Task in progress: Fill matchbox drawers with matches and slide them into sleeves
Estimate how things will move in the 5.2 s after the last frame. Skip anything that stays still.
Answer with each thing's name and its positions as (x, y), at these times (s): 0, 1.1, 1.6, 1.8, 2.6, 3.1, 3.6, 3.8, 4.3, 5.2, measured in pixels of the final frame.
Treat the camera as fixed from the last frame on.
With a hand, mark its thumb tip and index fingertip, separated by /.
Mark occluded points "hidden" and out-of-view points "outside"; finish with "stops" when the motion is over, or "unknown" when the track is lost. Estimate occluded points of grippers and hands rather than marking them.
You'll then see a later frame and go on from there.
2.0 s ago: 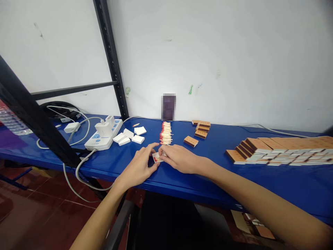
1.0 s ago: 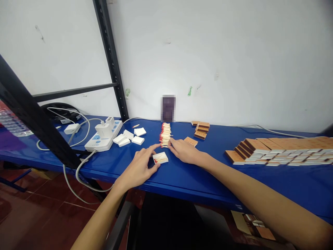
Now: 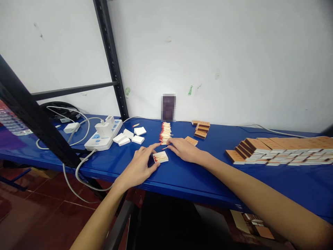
small bunch of red-tipped matches: (165, 148) (157, 155) hidden hidden hidden hidden hidden hidden hidden hidden
small bunch of red-tipped matches: hidden hidden hidden hidden (165, 145) (165, 148) (165, 147) (165, 147) (165, 147) (160, 156)
left hand: (158, 162)/(161, 144) (156, 160)/(158, 143) (159, 160)/(162, 149) (160, 160)/(162, 151) (155, 162)/(165, 149) (158, 162)/(164, 155) (159, 161)/(163, 157) (160, 161)/(163, 158) (159, 163)/(163, 157) (158, 163)/(162, 149)
right hand: (169, 146)/(167, 147) (162, 152)/(161, 153) (171, 142)/(169, 143) (171, 143)/(169, 143) (170, 145)/(170, 146) (170, 145)/(171, 147) (169, 147)/(170, 149) (169, 147)/(170, 149) (170, 146)/(171, 149) (163, 154)/(163, 154)

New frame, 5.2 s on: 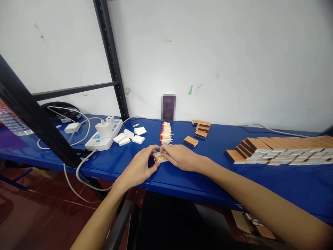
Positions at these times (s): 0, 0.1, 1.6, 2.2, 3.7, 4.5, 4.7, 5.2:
right hand: (163, 154)/(163, 154) (164, 153)/(163, 153) (167, 148)/(168, 150) (165, 149)/(164, 150) (169, 144)/(168, 144) (169, 145)/(168, 146) (169, 145)/(169, 146) (170, 148)/(172, 151)

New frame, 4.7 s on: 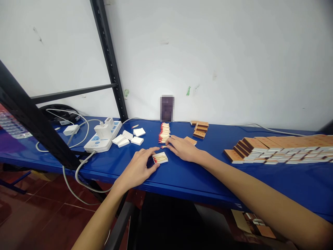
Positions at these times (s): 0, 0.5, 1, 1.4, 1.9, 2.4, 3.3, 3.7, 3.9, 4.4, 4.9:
small bunch of red-tipped matches: (164, 147) (165, 149) (166, 150) (160, 157) hidden hidden hidden hidden hidden hidden hidden
small bunch of red-tipped matches: hidden hidden hidden hidden hidden hidden (163, 145) (160, 156) (160, 157) (160, 158) hidden
left hand: (158, 163)/(161, 149) (158, 163)/(161, 149) (158, 163)/(160, 148) (159, 164)/(161, 148) (161, 164)/(162, 159) (161, 165)/(162, 160) (159, 164)/(161, 150) (158, 163)/(158, 142) (158, 163)/(158, 144) (159, 163)/(161, 147) (158, 164)/(161, 150)
right hand: (168, 145)/(168, 147) (169, 148)/(171, 151) (169, 149)/(171, 152) (163, 157)/(165, 158) (167, 147)/(166, 148) (169, 144)/(168, 146) (168, 145)/(168, 147) (165, 154)/(167, 158) (164, 155)/(166, 158) (162, 154)/(163, 155) (169, 143)/(169, 144)

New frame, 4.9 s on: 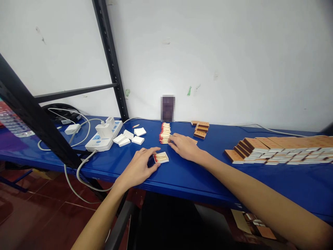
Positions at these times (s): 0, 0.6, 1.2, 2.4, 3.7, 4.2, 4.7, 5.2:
left hand: (158, 163)/(162, 149) (159, 163)/(162, 150) (159, 162)/(161, 147) (159, 162)/(161, 148) (159, 162)/(158, 143) stops
right hand: (170, 142)/(170, 144) (170, 146)/(171, 149) (167, 146)/(167, 149) (168, 146)/(169, 148) (167, 147)/(169, 151) (169, 143)/(170, 145) (168, 144)/(169, 146) (167, 146)/(169, 150)

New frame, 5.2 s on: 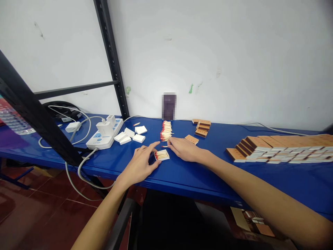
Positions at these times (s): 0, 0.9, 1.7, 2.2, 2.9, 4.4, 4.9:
orange-brown matchbox sleeve: (192, 140) (192, 140) (192, 140) (192, 140) (192, 140) (172, 152) (163, 157)
left hand: (160, 160)/(161, 143) (161, 160)/(163, 152) (161, 160)/(163, 152) (161, 160)/(163, 152) (160, 160)/(161, 142) (159, 159)/(163, 144) (161, 163)/(165, 143)
right hand: (168, 144)/(170, 148) (170, 140)/(170, 139) (171, 140)/(170, 141) (170, 141)/(171, 144) (166, 156)/(169, 158) (175, 158)/(171, 151) (165, 164)/(162, 157)

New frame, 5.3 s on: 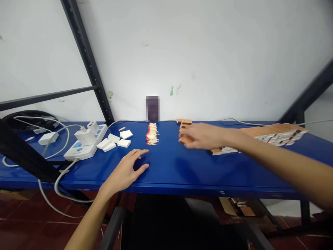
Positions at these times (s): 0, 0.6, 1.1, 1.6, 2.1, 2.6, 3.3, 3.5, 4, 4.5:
orange-brown matchbox sleeve: (186, 140) (205, 143) (209, 143) (212, 145) (214, 146) stops
white matchbox drawer: (124, 143) (126, 144) (132, 152) (141, 158) (148, 160) (139, 157) stops
red-tipped match: hidden hidden hidden hidden hidden hidden hidden (154, 148) (147, 163) (153, 166)
left hand: (148, 163)/(151, 150) (129, 150)/(130, 143) (136, 153)/(138, 149) (144, 168)/(142, 158) (150, 160)/(152, 157) (134, 150)/(136, 147) (125, 146)/(127, 155) (121, 149)/(134, 150) (125, 155)/(137, 146) (131, 153)/(137, 150)
right hand: (185, 146)/(182, 143) (204, 150)/(204, 144) (202, 147)/(208, 143) (179, 136)/(178, 133) (160, 144)/(159, 144) (157, 144)/(156, 145) (156, 146)/(158, 148) (158, 147)/(160, 150) (147, 152)/(149, 156) (155, 163)/(154, 166)

